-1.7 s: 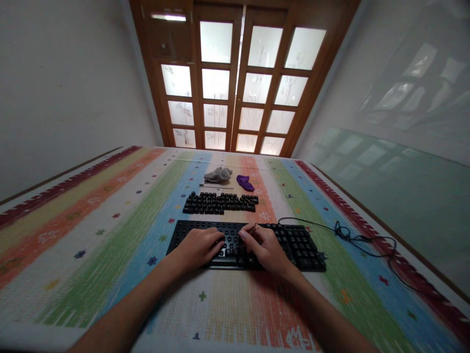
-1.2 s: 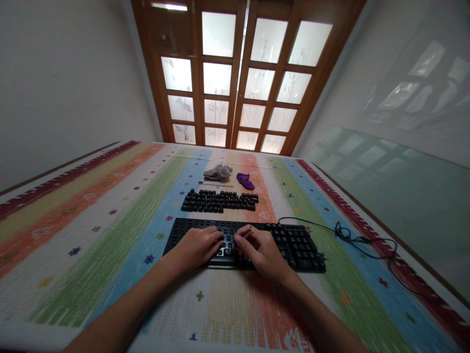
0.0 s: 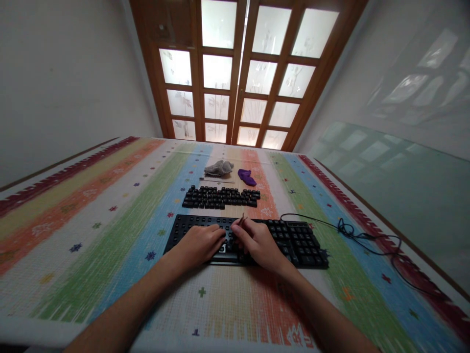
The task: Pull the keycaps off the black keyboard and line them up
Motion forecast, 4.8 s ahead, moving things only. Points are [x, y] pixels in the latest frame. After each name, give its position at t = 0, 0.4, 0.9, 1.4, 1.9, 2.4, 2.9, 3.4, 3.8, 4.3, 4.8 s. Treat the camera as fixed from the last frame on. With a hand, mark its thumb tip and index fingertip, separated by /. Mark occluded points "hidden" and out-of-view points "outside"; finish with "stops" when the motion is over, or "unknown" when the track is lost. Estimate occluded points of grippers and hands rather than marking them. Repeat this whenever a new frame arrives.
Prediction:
thin metal prying tool: [241, 221] [246, 215] [252, 218] [255, 220] [264, 221] [265, 223] stops
black keycap: [234, 248] [234, 248] [226, 241] [229, 240] [231, 212] [231, 207] stops
left hand: [223, 240]/[223, 240] [223, 239]/[223, 239] [221, 247]/[233, 238] [229, 245]/[228, 241] [227, 217]/[226, 213] [228, 210]/[229, 209] [227, 208]/[225, 209] [227, 208]/[224, 209] [226, 207]/[224, 209] [225, 207]/[225, 208] [220, 200]/[220, 201]
right hand: [233, 227]/[232, 235] [238, 217]/[240, 228] [244, 221]/[241, 229] [246, 223]/[243, 232] [254, 225]/[249, 231] [255, 226]/[251, 231] [255, 225]/[251, 230] [254, 225]/[250, 230] [254, 225]/[250, 230] [254, 225]/[251, 230] [254, 227]/[250, 234]

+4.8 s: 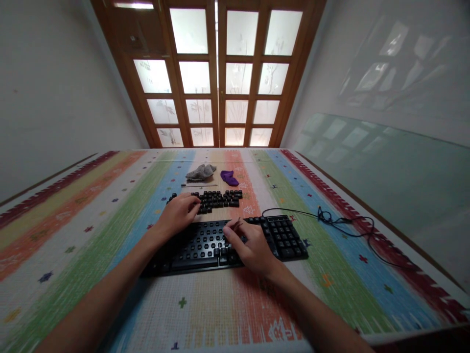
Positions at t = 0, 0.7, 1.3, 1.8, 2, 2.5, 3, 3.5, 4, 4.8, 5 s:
thin metal prying tool: [235, 225] [227, 230] [219, 236] [224, 226] [222, 222] [234, 216] [231, 221] stops
black keycap: hidden hidden hidden hidden [218, 248] [218, 248] [215, 246] [214, 243] [212, 236] [215, 209] [216, 209]
left hand: [198, 205]/[200, 206] [206, 238]/[208, 244] [208, 243]/[210, 246] [207, 244]/[209, 245] [208, 244]/[209, 246] [208, 244]/[210, 245] [213, 255]/[218, 243] [212, 248]/[216, 242] [212, 240]/[214, 235] [215, 211]/[215, 213] [214, 211]/[214, 213]
right hand: [225, 229]/[224, 237] [218, 236]/[218, 243] [211, 244]/[216, 252] [216, 232]/[217, 241] [215, 230]/[215, 238] [225, 220]/[228, 230] [221, 227]/[220, 237] [224, 224]/[227, 236] stops

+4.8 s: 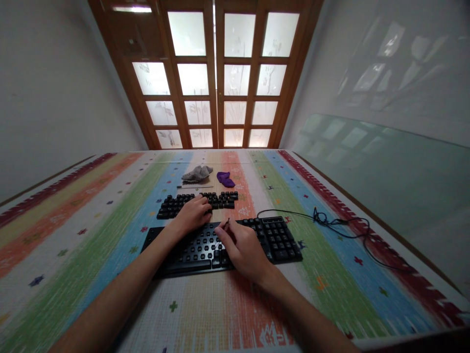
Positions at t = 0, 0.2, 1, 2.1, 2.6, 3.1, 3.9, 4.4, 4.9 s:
thin metal prying tool: [225, 225] [226, 224] [234, 227] [222, 223] [231, 217] [235, 215] [238, 215] [240, 213] [242, 213]
black keycap: hidden hidden [223, 252] [223, 252] [223, 252] [205, 255] [202, 252] [204, 245] [220, 217]
left hand: [210, 213]/[210, 215] [209, 213]/[209, 215] [208, 243]/[212, 239] [206, 249]/[215, 241] [206, 255]/[210, 222] [196, 257]/[212, 242] [200, 258]/[206, 251] [203, 248]/[207, 247] [221, 219]/[218, 221]
right hand: [217, 229]/[218, 237] [217, 229]/[218, 236] [222, 234]/[224, 241] [213, 231]/[218, 240] [222, 224]/[220, 232] [228, 220]/[228, 230] [230, 220]/[230, 231] stops

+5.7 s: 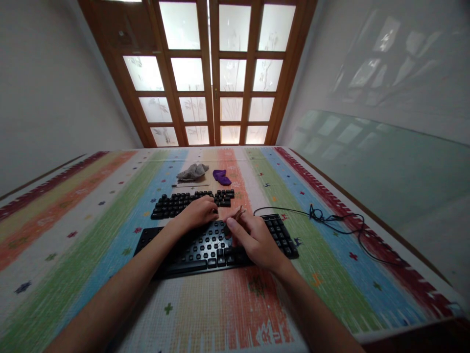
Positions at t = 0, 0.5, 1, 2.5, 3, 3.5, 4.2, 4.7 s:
thin metal prying tool: [237, 214] [236, 214] [235, 216] [233, 218] [233, 217] [233, 220] [233, 219] [234, 225]
left hand: [217, 215]/[217, 216] [212, 216]/[211, 216] [211, 215]/[211, 216] [211, 212]/[210, 212] [210, 212]/[210, 210] [199, 224]/[198, 227] [206, 247]/[206, 251] [209, 252]/[206, 257]
right hand: [228, 220]/[227, 230] [227, 221]/[227, 232] [225, 224]/[227, 235] [222, 226]/[227, 238] [223, 227]/[225, 236] [223, 227]/[225, 234] [220, 228]/[226, 236] [223, 234]/[228, 242]

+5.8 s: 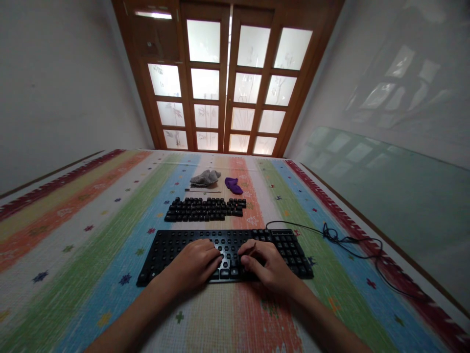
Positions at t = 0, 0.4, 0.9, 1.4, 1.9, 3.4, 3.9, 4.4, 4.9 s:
thin metal prying tool: [250, 250] [242, 246] [253, 229] [259, 234] [267, 235] [269, 234] [268, 236] [269, 238] [273, 232]
black keycap: [235, 263] [235, 263] [235, 263] [241, 248] [248, 241] [227, 217] stops
left hand: [220, 259]/[219, 263] [221, 260]/[217, 265] [221, 259]/[218, 264] [228, 268]/[235, 248] [228, 256]/[229, 247] [228, 219]/[225, 222] [228, 218]/[226, 220] [226, 218]/[225, 218] [242, 256]/[242, 253]
right hand: [239, 257]/[238, 259] [235, 253]/[233, 257] [243, 233]/[246, 243] [246, 246]/[240, 245] [255, 239]/[247, 237] [260, 245]/[252, 240] [259, 246]/[250, 241] [263, 239]/[256, 238] [269, 231]/[268, 240]

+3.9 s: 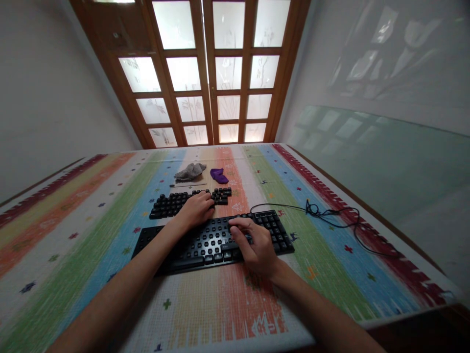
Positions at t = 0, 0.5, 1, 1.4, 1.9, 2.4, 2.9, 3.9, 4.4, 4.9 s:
thin metal prying tool: [243, 219] [244, 221] [249, 215] [235, 233] [242, 243] [240, 244] [237, 251] [234, 243] stops
left hand: [212, 208]/[211, 210] [210, 208]/[210, 208] [223, 242]/[224, 239] [228, 253]/[222, 252] [229, 253]/[224, 255] [227, 250]/[224, 253] stops
right hand: [234, 229]/[227, 226] [237, 223]/[232, 222] [244, 214]/[245, 223] [232, 234]/[237, 240] [241, 250]/[246, 253] [240, 248]/[241, 248] [242, 250]/[242, 247] [236, 250]/[240, 244] [243, 252]/[239, 246] [244, 252]/[238, 246]

